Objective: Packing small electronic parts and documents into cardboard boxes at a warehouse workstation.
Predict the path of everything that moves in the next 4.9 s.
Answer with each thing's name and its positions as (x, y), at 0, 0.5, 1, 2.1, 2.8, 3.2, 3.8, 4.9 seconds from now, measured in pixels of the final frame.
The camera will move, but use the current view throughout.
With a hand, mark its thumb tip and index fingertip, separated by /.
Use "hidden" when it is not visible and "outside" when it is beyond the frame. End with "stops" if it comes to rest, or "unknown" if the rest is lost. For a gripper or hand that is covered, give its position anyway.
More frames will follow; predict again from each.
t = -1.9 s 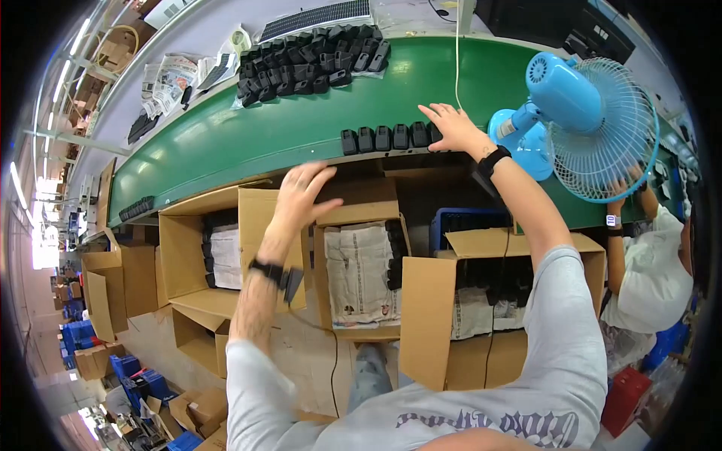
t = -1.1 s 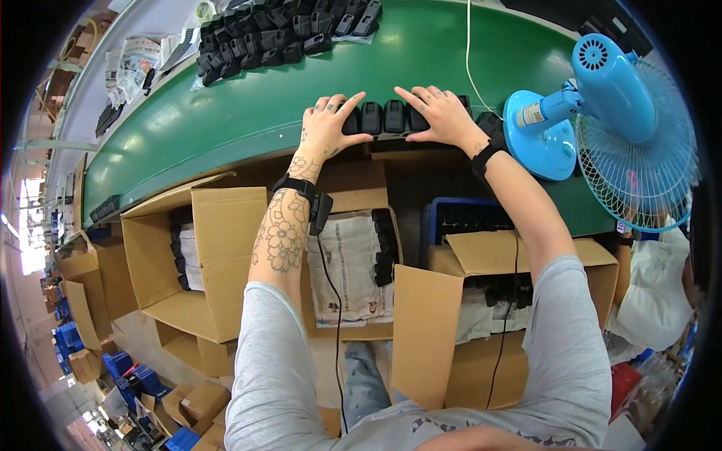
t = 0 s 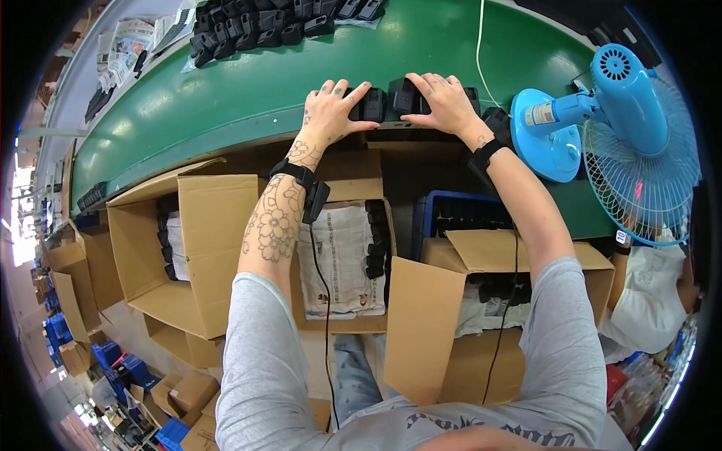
bunch of three black plastic parts: (355, 105) (355, 98) (226, 96) (113, 313) (176, 226) (180, 221) stops
bunch of three black plastic parts: (420, 98) (460, 87) (605, 343) (108, 334) (191, 221) stops
left hand: (374, 122)/(366, 82) (376, 112)/(361, 76) (264, 86)/(248, 83) (136, 314)/(124, 283) (190, 238)/(189, 215) (193, 232)/(189, 212) (194, 230)/(188, 211) (190, 231)/(179, 213)
right hand: (407, 116)/(410, 76) (453, 108)/(483, 70) (627, 368)/(617, 298) (117, 332)/(116, 287) (201, 232)/(205, 205) (206, 231)/(204, 208) (207, 230)/(202, 207) (217, 230)/(216, 210)

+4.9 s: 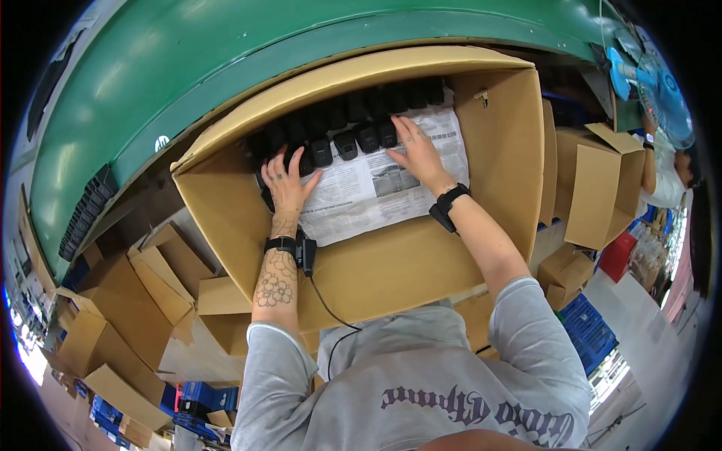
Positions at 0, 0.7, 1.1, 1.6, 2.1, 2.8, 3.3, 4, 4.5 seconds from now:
pair of black plastic parts: (602, 53) (602, 53) (602, 53) (602, 53) (602, 53) (595, 56) (611, 60) (421, 124) (414, 124)
left hand: (320, 170)/(300, 147) (345, 179)/(347, 175) (335, 182)/(335, 181) (329, 184)/(325, 187) (315, 197)/(316, 195) (425, 54)/(447, 52) (424, 57)/(444, 53) (293, 30)/(312, 4) (283, 24)/outside
right hand: (393, 148)/(396, 120) (363, 159)/(355, 154) (382, 154)/(378, 150) (398, 163)/(390, 161) (592, 176)/(585, 160) (586, 53)/(595, 58) (605, 71)/(595, 60) (399, 136)/(419, 123) (397, 139)/(414, 114)

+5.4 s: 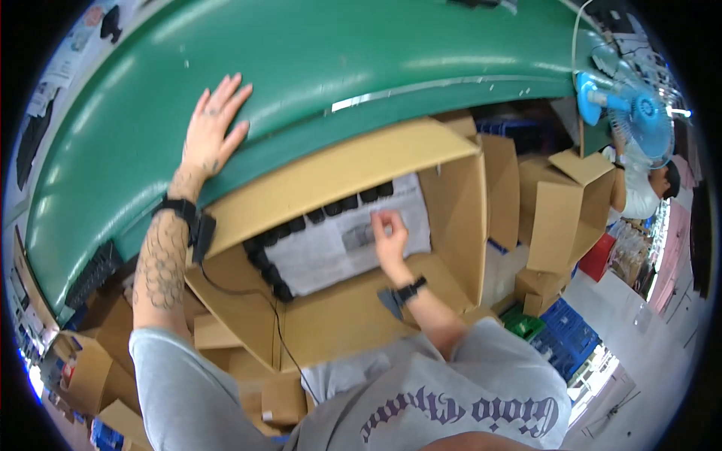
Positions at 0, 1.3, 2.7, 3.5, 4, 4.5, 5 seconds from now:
single black plastic part: hidden (440, 4) (402, 183) (385, 187) hidden hidden hidden
right hand: (375, 215)/(380, 217) (441, 5)/(453, 4) (399, 188)/(412, 166) (408, 235)/(407, 217) (396, 285)/(384, 271) (344, 327)/(335, 317) (186, 359)/(171, 345)

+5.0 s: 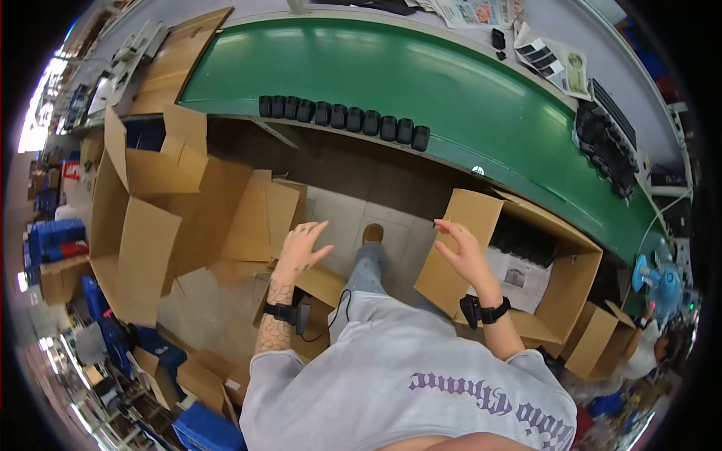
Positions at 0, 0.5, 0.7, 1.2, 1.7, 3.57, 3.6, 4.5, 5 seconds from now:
bunch of three black plastic parts: (354, 120) (354, 120) (354, 120) (369, 124) (340, 117) (361, 115) (358, 116) (322, 134) (290, 201)
pair of black plastic parts: (413, 135) (413, 135) (413, 135) (414, 135) (398, 131) (418, 130) (416, 130) (418, 131) (422, 128)
single black plastic part: (388, 129) (388, 129) (388, 129) (392, 130) (370, 124) (399, 126) (397, 126) (401, 127) (407, 121)
left hand: (331, 246)/(326, 221) (356, 170)/(356, 138) (379, 143)/(381, 108) (392, 145)/(396, 115) (368, 139)/(371, 101) (376, 129)/(369, 104) (375, 129)/(368, 104) (298, 124)/(321, 119) (267, 190)/(292, 185)
right hand: (441, 242)/(441, 223) (417, 195)/(431, 172) (403, 154)/(413, 124) (399, 148)/(403, 114) (389, 151)/(391, 114) (404, 141)/(405, 112) (403, 141)/(404, 112) (405, 142)/(406, 112) (409, 135)/(415, 110)

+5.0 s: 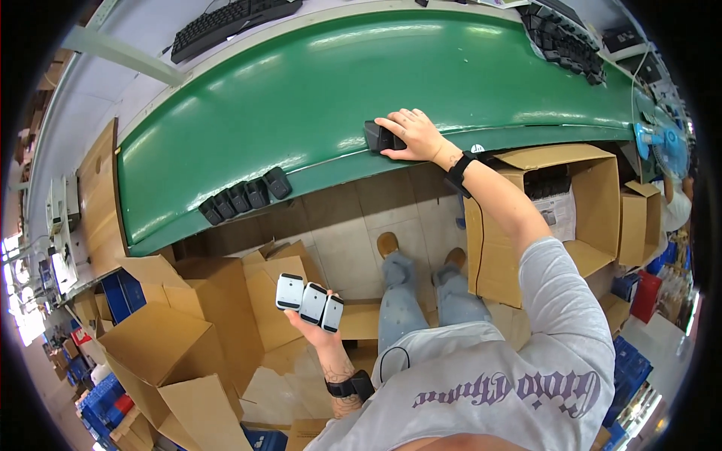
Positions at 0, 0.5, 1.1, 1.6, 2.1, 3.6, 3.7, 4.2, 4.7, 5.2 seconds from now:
bunch of three black plastic parts: (309, 302) (329, 281) (341, 146) (345, 146) (456, 233) (516, 218) (515, 217) (518, 213) (526, 213) (528, 215)
pair of black plastic parts: (398, 136) (409, 135) (394, 149) (396, 160) (480, 264) (538, 221) (536, 221) (542, 209) (538, 209) (528, 209)
single black plastic part: (375, 135) (367, 139) (367, 139) (369, 138) (463, 226) (526, 215) stops
left hand: (280, 311)/(299, 284) (303, 283)/(311, 262) (318, 123)/(345, 130) (321, 122)/(352, 128) (415, 192)/(449, 205) (508, 230)/(508, 210) (508, 230)/(508, 210) (508, 225)/(508, 204) (514, 224)/(515, 207) (531, 236)/(530, 220)
right hand: (386, 150)/(378, 119) (393, 146)/(395, 119) (383, 116)/(378, 135) (375, 135)/(373, 150) (471, 240)/(452, 236) (524, 216)/(524, 222) (523, 215)/(520, 219) (530, 213)/(535, 201) (532, 206)/(537, 195) (537, 210)/(536, 208)

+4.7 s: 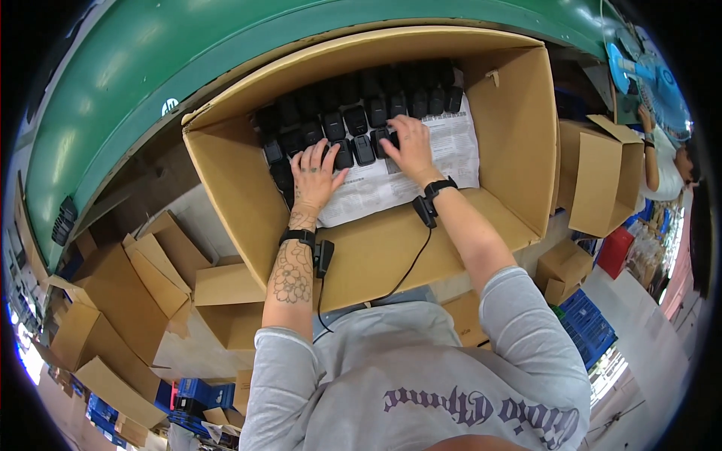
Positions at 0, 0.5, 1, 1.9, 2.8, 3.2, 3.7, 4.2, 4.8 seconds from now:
bunch of three black plastic parts: (65, 215) (65, 215) (65, 215) (65, 215) (79, 202) (72, 204) (74, 212) (74, 202) (73, 200)
left hand: (346, 169)/(338, 144) (389, 183)/(387, 159) (326, 190)/(321, 187) (82, 221)/(55, 223) (88, 206)/(71, 191) (68, 207)/(55, 198) (79, 224)/(64, 212) (81, 216)/(68, 209) (78, 218)/(66, 210)
right hand: (385, 138)/(393, 121) (408, 142)/(410, 139) (433, 163)/(423, 147) (426, 265)/(426, 250) (91, 241)/(87, 218) (86, 205)/(63, 183) (84, 213)/(60, 201) (82, 216)/(62, 201) (78, 214)/(64, 198)

